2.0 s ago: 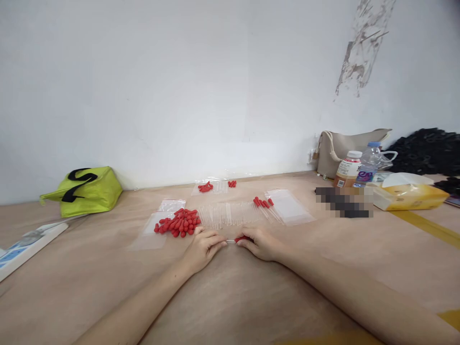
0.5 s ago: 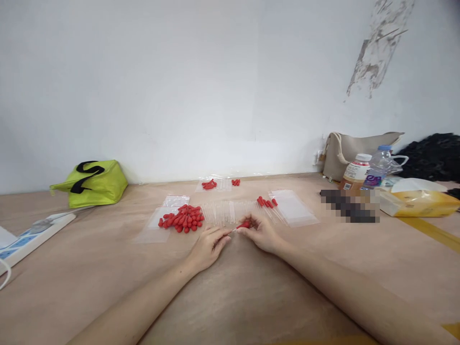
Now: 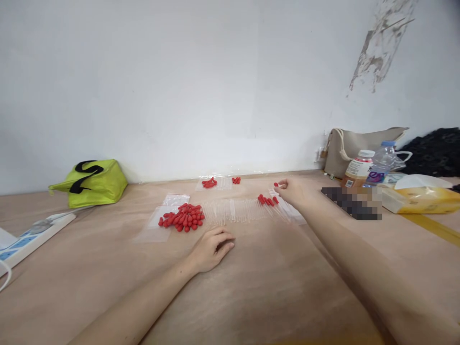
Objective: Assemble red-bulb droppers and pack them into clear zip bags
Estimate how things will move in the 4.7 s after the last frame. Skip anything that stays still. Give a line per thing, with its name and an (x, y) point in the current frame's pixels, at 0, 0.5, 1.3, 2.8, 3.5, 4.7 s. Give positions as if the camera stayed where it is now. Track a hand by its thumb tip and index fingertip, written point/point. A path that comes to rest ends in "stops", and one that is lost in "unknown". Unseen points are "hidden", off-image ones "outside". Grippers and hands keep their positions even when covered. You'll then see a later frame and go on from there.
red-bulb glass dropper: (279, 190) (274, 200) hidden hidden hidden hidden
clear glass dropper tube: hidden hidden hidden hidden (242, 224) (238, 235)
left hand: (232, 243)/(238, 241) (232, 242)/(238, 242) (232, 243)/(237, 242) (230, 241)/(235, 239) (203, 205)/(198, 211) (225, 236)/(227, 237)
right hand: (275, 188)/(278, 183) (266, 196)/(272, 194) (269, 209)/(269, 204) (268, 210)/(268, 213) (256, 231)/(246, 226) (247, 237)/(243, 240)

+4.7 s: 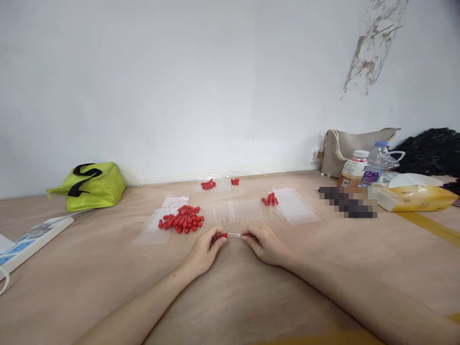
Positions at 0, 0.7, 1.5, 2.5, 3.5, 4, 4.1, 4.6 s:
clear glass dropper tube: (238, 236) (239, 245) (248, 228) hidden hidden hidden hidden hidden
red rubber bulb: (222, 235) (223, 247) (235, 220) (263, 197) (261, 199) stops
clear glass dropper tube: hidden hidden hidden hidden (259, 210) (237, 238) stops
left hand: (225, 237)/(227, 238) (230, 247)/(230, 252) (220, 239)/(225, 227) (224, 244)/(228, 245) (210, 229)/(208, 234) (186, 202)/(185, 201) (187, 200)/(187, 198) (209, 223)/(212, 217)
right hand: (246, 238)/(243, 241) (245, 242)/(245, 247) (254, 229)/(253, 234) (264, 200)/(268, 203) (262, 205)/(262, 206) (252, 237)/(243, 237) stops

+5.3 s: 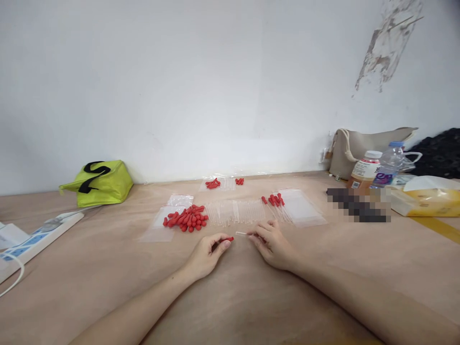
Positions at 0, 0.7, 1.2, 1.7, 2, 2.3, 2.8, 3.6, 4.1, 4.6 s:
clear glass dropper tube: (244, 234) (242, 247) (243, 248) (242, 252) (239, 249) (248, 234) hidden hidden hidden hidden
red rubber bulb: (228, 240) (231, 249) (228, 249) (230, 254) (231, 250) (235, 229) (274, 197) hidden hidden hidden
clear glass dropper tube: hidden hidden hidden hidden hidden hidden hidden (261, 211) (243, 242) (244, 238)
left hand: (231, 241)/(236, 242) (233, 249)/(237, 254) (235, 249)/(236, 253) (237, 254)/(237, 258) (233, 252)/(235, 253) (225, 243)/(229, 226) (226, 245)/(230, 244) (227, 245)/(231, 244) (193, 202)/(193, 202) (204, 199)/(201, 201)
right hand: (253, 237)/(248, 237) (250, 245)/(245, 248) (249, 247)/(251, 253) (247, 250)/(248, 259) (246, 249)/(245, 253) (256, 234)/(255, 238) (273, 201)/(272, 202) (267, 209)/(266, 207) (254, 241)/(250, 242) (255, 239)/(251, 241)

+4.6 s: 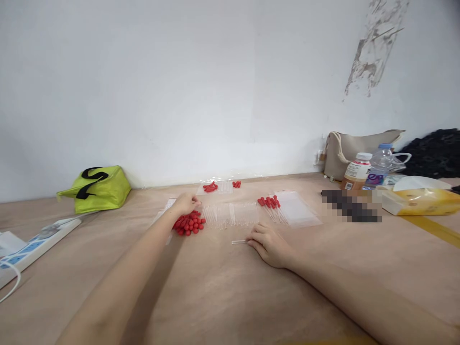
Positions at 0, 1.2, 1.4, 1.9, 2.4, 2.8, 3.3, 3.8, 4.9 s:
clear glass dropper tube: (241, 241) (235, 241) (235, 243) (236, 250) (236, 253) (236, 252) (249, 233) hidden hidden
red rubber bulb: hidden (222, 241) (223, 243) (225, 251) (226, 254) (226, 253) (238, 224) (277, 199) hidden
left hand: (202, 203)/(199, 205) (226, 244)/(230, 245) (227, 245)/(229, 247) (229, 252)/(230, 255) (230, 256)/(231, 259) (232, 256)/(232, 257) (223, 248)/(228, 233) (224, 249)/(228, 248) (224, 249)/(229, 245)
right hand: (251, 241)/(247, 244) (246, 244)/(239, 242) (245, 245)/(237, 244) (246, 249)/(239, 250) (243, 253)/(243, 258) (243, 251)/(243, 255) (254, 235)/(254, 238) (275, 201)/(275, 201) (260, 210)/(261, 209)

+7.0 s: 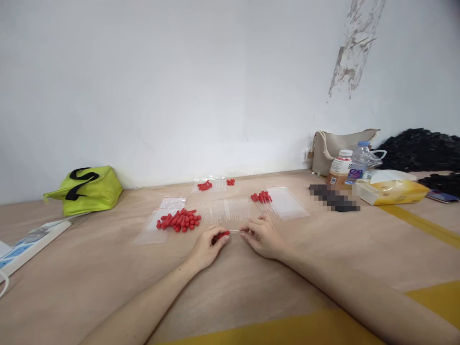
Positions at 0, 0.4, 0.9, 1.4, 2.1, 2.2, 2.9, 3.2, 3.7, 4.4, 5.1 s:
clear glass dropper tube: (238, 231) (235, 235) (236, 240) (236, 242) hidden hidden hidden hidden hidden hidden hidden
red rubber bulb: (223, 235) (224, 236) (226, 243) (228, 243) (262, 194) (263, 194) hidden hidden hidden hidden hidden
clear glass dropper tube: hidden hidden hidden hidden hidden hidden hidden hidden (248, 210) (238, 228) (241, 226)
left hand: (228, 235)/(230, 236) (228, 238)/(231, 239) (231, 243)/(232, 249) (230, 245)/(233, 247) (223, 242)/(226, 236) (223, 242)/(226, 238) (223, 242)/(227, 239) (223, 243)/(227, 239) (224, 244)/(227, 241) (193, 209)/(192, 209) (211, 227)/(212, 228)
right hand: (245, 233)/(242, 234) (243, 236)/(240, 239) (243, 238)/(239, 240) (239, 241)/(240, 247) (261, 197)/(264, 205) (261, 197)/(264, 204) (259, 199)/(266, 205) (250, 204)/(254, 207) (249, 206)/(251, 205) (247, 230)/(242, 227) (249, 225)/(245, 227)

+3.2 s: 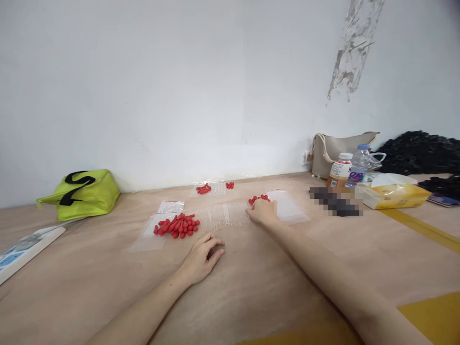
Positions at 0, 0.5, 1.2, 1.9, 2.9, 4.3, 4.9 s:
clear glass dropper tube: hidden (248, 214) (238, 234) (240, 232) (229, 243) (229, 247) (233, 243)
red rubber bulb: hidden hidden hidden (210, 234) (216, 245) (218, 249) (219, 242)
left hand: (223, 250)/(227, 246) (223, 251)/(227, 248) (192, 214)/(190, 214) (210, 234)/(211, 234) (221, 248)/(223, 250) (225, 251)/(225, 249) (219, 248)/(222, 237)
right hand: (250, 208)/(254, 211) (249, 210)/(250, 209) (247, 236)/(242, 233) (249, 231)/(245, 233) (238, 244)/(232, 245) (236, 246)/(232, 250) (240, 244)/(239, 246)

